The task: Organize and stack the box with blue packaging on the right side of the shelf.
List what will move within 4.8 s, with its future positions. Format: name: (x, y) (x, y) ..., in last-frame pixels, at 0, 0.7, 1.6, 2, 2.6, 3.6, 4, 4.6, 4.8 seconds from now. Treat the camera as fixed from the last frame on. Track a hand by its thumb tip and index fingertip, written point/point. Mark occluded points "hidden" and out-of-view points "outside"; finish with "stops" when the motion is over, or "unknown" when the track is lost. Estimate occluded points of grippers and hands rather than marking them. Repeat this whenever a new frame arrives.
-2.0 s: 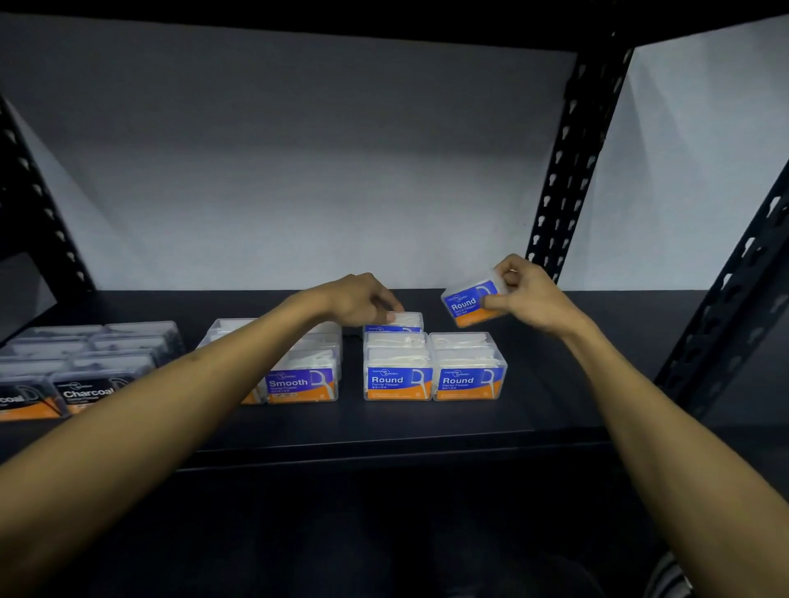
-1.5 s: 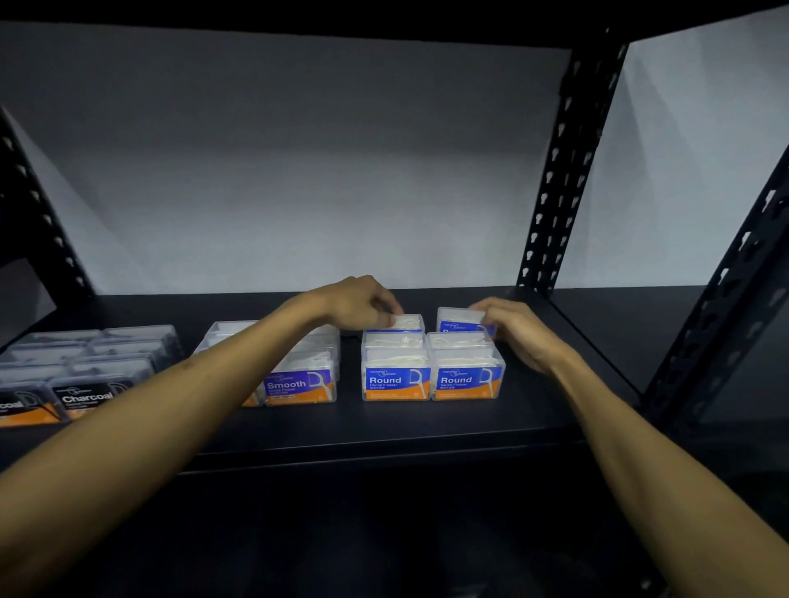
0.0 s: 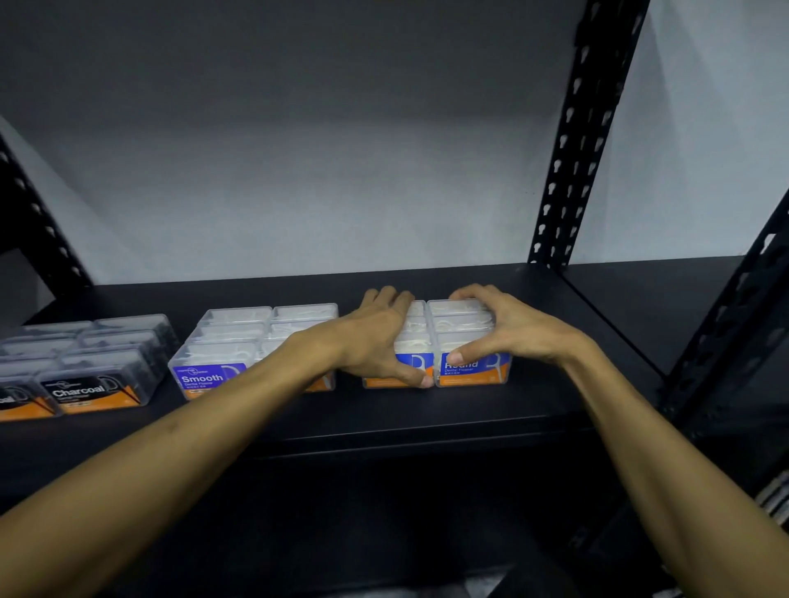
blue Round floss pick box: (456, 307) (454, 308) (483, 322) (472, 318) (478, 320) (489, 330) (483, 328) stops
blue Round floss pick box: (409, 309) (413, 309) (431, 324) (413, 321) (413, 324) (419, 337) (427, 329) (427, 328) (420, 326)
group of blue Round floss boxes: (436, 350) (436, 351) (461, 369) (456, 364) (458, 367) (470, 382) (466, 377) stops
left hand: (432, 383)/(415, 297) (448, 381)/(420, 306) (481, 383)/(437, 279) (399, 323)/(374, 306) (391, 337)/(373, 315) (439, 341)/(398, 301) (454, 405)/(432, 315) (460, 401)/(438, 317) (464, 376)/(436, 299)
right hand: (452, 360)/(448, 302) (443, 366)/(447, 298) (493, 357)/(491, 272) (495, 315)/(502, 299) (498, 331)/(510, 303) (523, 348)/(521, 298) (493, 407)/(483, 315) (492, 408)/(482, 314) (486, 386)/(488, 301)

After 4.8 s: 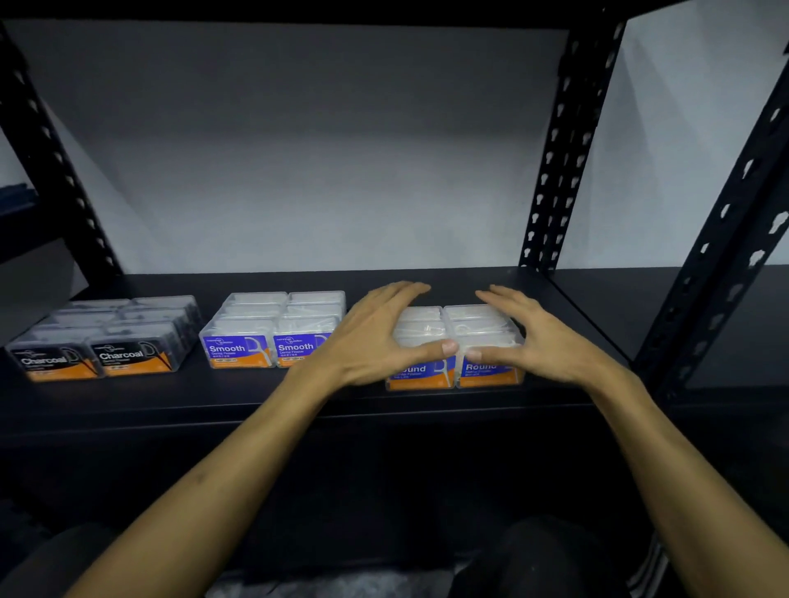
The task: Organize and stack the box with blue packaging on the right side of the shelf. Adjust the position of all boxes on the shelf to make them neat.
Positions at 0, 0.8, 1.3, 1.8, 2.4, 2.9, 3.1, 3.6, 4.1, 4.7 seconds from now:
group of purple Smooth floss boxes: (274, 330) (274, 330) (273, 329) (275, 330) (270, 340) (267, 353) stops
left hand: (452, 344)/(431, 285) (238, 277)/(235, 263) (237, 305)/(231, 285) (236, 307)/(227, 286) (231, 315)/(222, 295) (225, 328)/(218, 306) (223, 328)/(217, 307) (227, 325)/(231, 314) (260, 379)/(266, 308) (264, 380)/(268, 308)
right hand: (471, 357)/(476, 290) (301, 285)/(328, 265) (313, 296)/(333, 284) (313, 305)/(342, 285) (312, 312)/(339, 291) (310, 323)/(338, 300) (312, 327)/(339, 303) (301, 320)/(337, 299) (277, 388)/(287, 299) (284, 384)/(286, 306)

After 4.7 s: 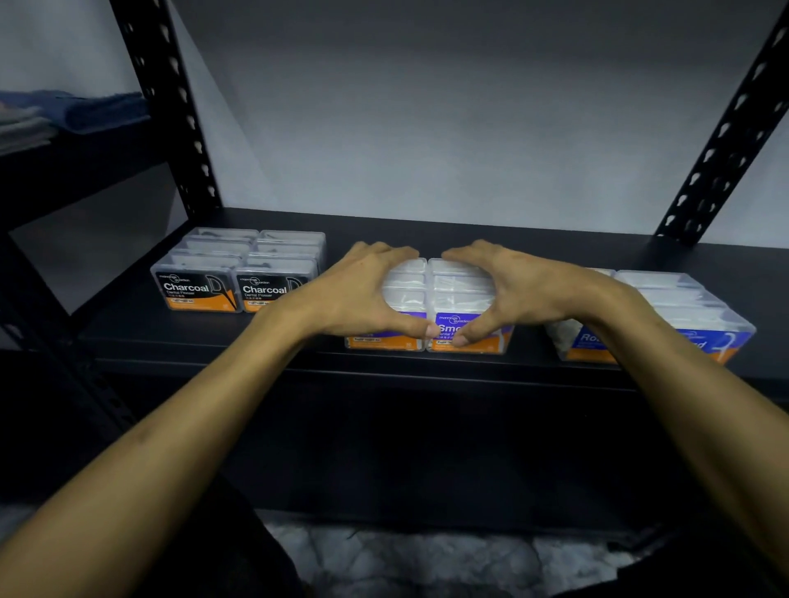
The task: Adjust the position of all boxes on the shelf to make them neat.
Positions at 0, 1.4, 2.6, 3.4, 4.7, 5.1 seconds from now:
group of black Charcoal floss boxes: (240, 270) (240, 270) (238, 272) (221, 297) stops
left hand: (434, 333)/(421, 253) (326, 205)/(321, 193) (196, 235)/(213, 246) (183, 250)/(197, 266) (204, 319)/(214, 250) (207, 318)/(213, 249)
right hand: (456, 340)/(441, 253) (366, 253)/(375, 199) (264, 231)/(300, 245) (260, 252)/(299, 259) (242, 317)/(259, 252) (244, 318)/(256, 252)

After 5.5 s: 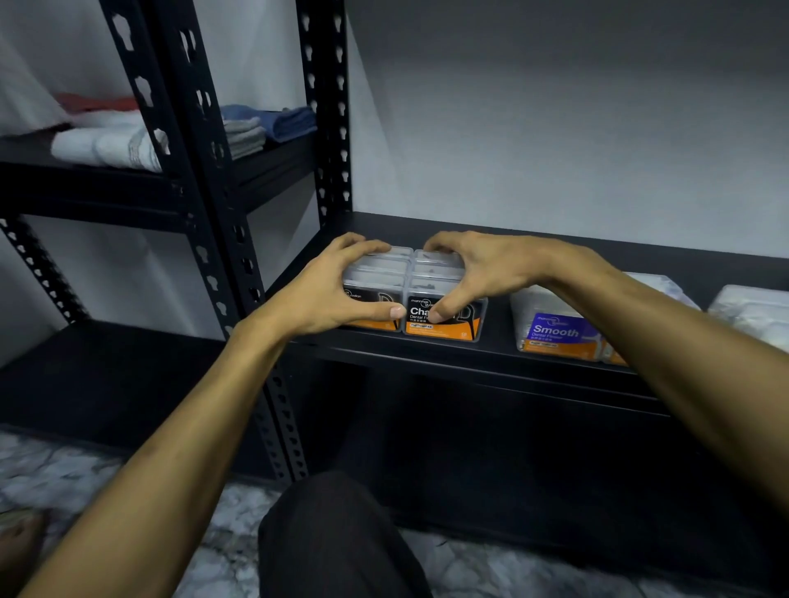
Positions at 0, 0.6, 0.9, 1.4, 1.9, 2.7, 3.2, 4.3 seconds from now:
blue Round floss pick box: (755, 297) (755, 297) (755, 297) (755, 297) hidden hidden hidden outside
group of blue Round floss boxes: (764, 324) (764, 324) (764, 324) (764, 324) (764, 324) (764, 324) (764, 324) outside
group of purple Smooth floss boxes: (592, 322) (592, 322) (592, 322) (592, 322) (592, 322) (615, 317) (630, 315) (630, 315)
left hand: (401, 312)/(391, 249) (391, 228)/(386, 211) (389, 256)/(385, 237) (395, 257)/(388, 236) (534, 260)/(514, 215) (607, 353)/(571, 270) (648, 340)/(597, 236) outside/(787, 316)
right hand: (432, 312)/(424, 254) (425, 313)/(419, 217) (426, 318)/(412, 217) (422, 315)/(411, 228) (588, 302)/(568, 221) (648, 351)/(623, 242) (674, 335)/(654, 230) outside

